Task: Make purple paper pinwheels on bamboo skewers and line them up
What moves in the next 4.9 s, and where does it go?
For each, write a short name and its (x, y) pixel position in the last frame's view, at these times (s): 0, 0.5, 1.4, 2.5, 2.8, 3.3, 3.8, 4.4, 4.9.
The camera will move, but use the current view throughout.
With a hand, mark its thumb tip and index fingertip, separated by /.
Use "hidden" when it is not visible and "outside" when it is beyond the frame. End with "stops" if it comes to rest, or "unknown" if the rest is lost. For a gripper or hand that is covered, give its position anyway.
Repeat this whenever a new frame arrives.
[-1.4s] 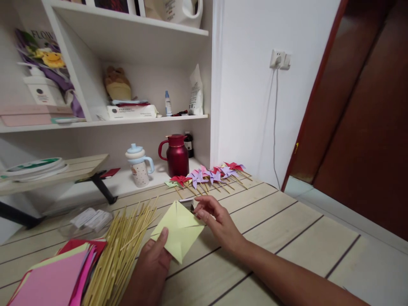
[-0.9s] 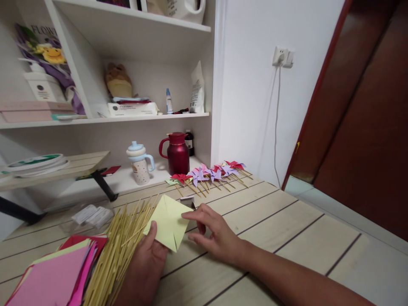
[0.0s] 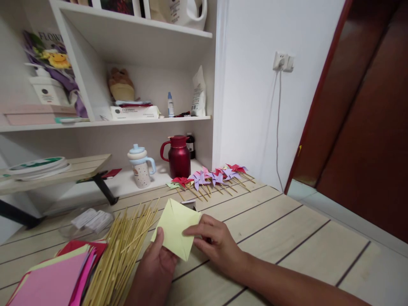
pale yellow paper square: (177, 228) (178, 230) (181, 231) (190, 239) (193, 240) (194, 230) (191, 227) (189, 233) (185, 235)
left hand: (163, 225)/(170, 217) (171, 229)/(175, 218) (176, 237)/(182, 224) (196, 245)/(188, 262) (195, 246)/(184, 274) (190, 234)/(185, 224) (203, 242)/(199, 235) (193, 244)/(193, 241) (185, 248)/(188, 244)
right hand: (193, 238)/(184, 235) (190, 232)/(189, 239) (192, 234)/(196, 244) (196, 231)/(196, 198) (192, 247)/(194, 233) (195, 227)/(202, 229) (195, 224)/(201, 223) (193, 228)/(193, 222) (196, 223)/(193, 225)

